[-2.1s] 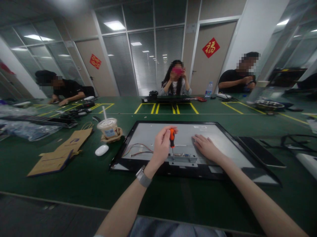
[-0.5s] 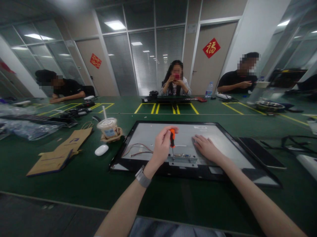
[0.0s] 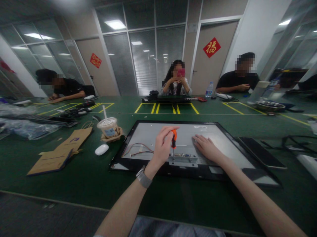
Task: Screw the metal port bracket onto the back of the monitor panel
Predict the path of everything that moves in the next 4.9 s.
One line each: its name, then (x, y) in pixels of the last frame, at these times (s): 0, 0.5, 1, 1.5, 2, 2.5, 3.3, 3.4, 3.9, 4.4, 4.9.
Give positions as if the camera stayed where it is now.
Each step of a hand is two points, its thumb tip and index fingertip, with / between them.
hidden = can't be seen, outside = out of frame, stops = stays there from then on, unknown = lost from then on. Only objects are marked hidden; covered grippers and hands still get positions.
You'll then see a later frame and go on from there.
orange and black screwdriver: (174, 142) (175, 139) (176, 141) (171, 139) (171, 139) (172, 141) (173, 141) (173, 142) (177, 140) (175, 140) (182, 143)
left hand: (172, 132)/(179, 130) (180, 137)/(182, 132) (183, 140)/(184, 133) (177, 134)/(176, 134) (175, 133)/(177, 133) (173, 131)/(177, 129) (178, 133)/(180, 132) (174, 131)/(180, 130) (182, 139)/(184, 133) (177, 135)/(175, 128) (184, 140)/(182, 133)

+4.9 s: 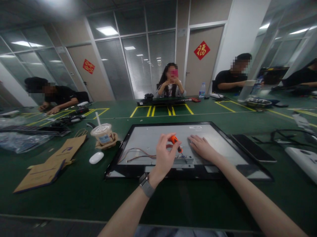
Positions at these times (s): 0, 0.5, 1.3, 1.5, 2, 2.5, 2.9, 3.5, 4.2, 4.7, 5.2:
left hand: (179, 141)/(176, 135) (182, 144)/(185, 138) (176, 140)/(183, 134) (180, 141)/(183, 138) (180, 141)/(182, 136) (179, 141)/(182, 136) (182, 143)/(183, 140) (177, 140)/(183, 136) (176, 139)/(182, 132) (179, 142)/(183, 135) (182, 143)/(183, 137)

